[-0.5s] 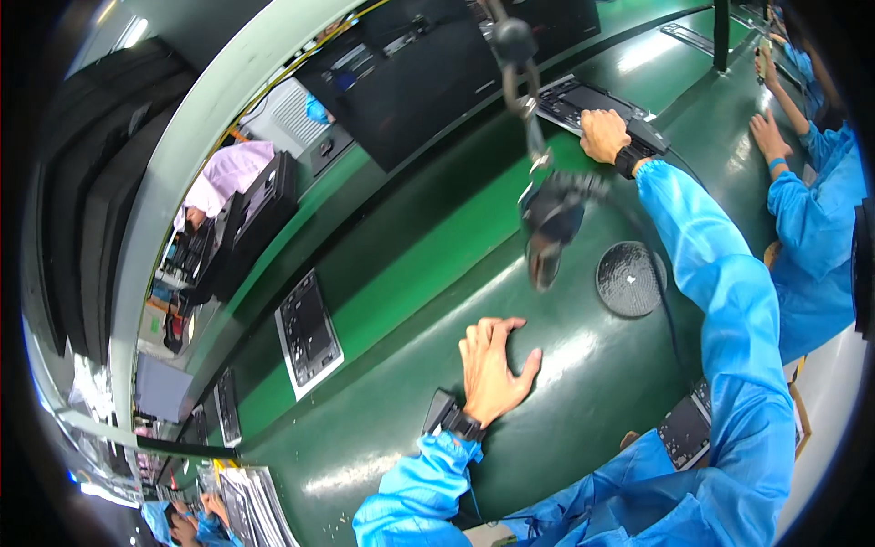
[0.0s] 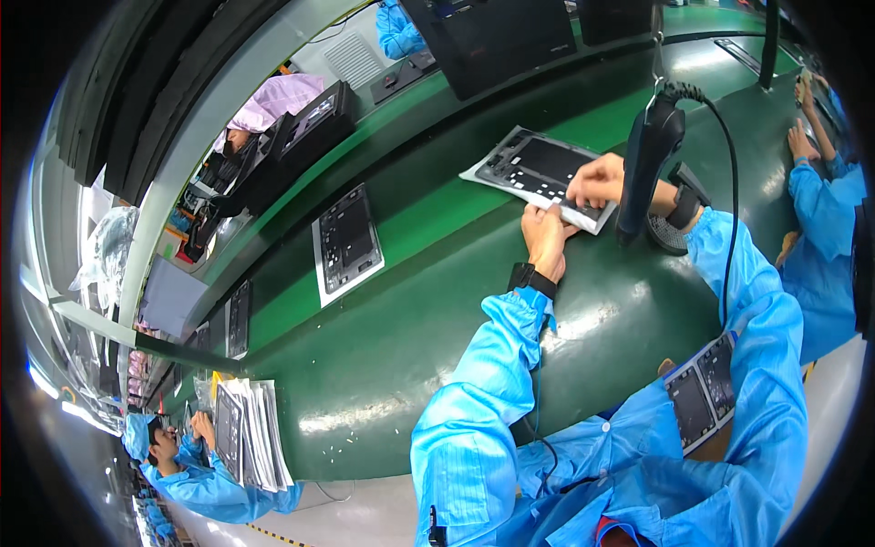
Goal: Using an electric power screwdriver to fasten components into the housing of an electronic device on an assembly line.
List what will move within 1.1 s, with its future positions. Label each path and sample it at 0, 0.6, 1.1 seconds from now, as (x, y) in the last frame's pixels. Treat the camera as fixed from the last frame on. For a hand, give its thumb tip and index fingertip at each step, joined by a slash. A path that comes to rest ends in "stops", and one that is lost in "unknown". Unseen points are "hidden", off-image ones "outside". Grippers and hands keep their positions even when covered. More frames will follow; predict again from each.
dark laptop housing on white protective sheet: (547, 171) (600, 304) (639, 320)
black electric screwdriver: (648, 157) (693, 183) (740, 151)
left hand: (555, 200)/(557, 197) (576, 354)/(574, 331) (607, 265)/(608, 249)
right hand: (577, 190)/(575, 197) (676, 221)/(662, 160) (722, 149)/(716, 142)

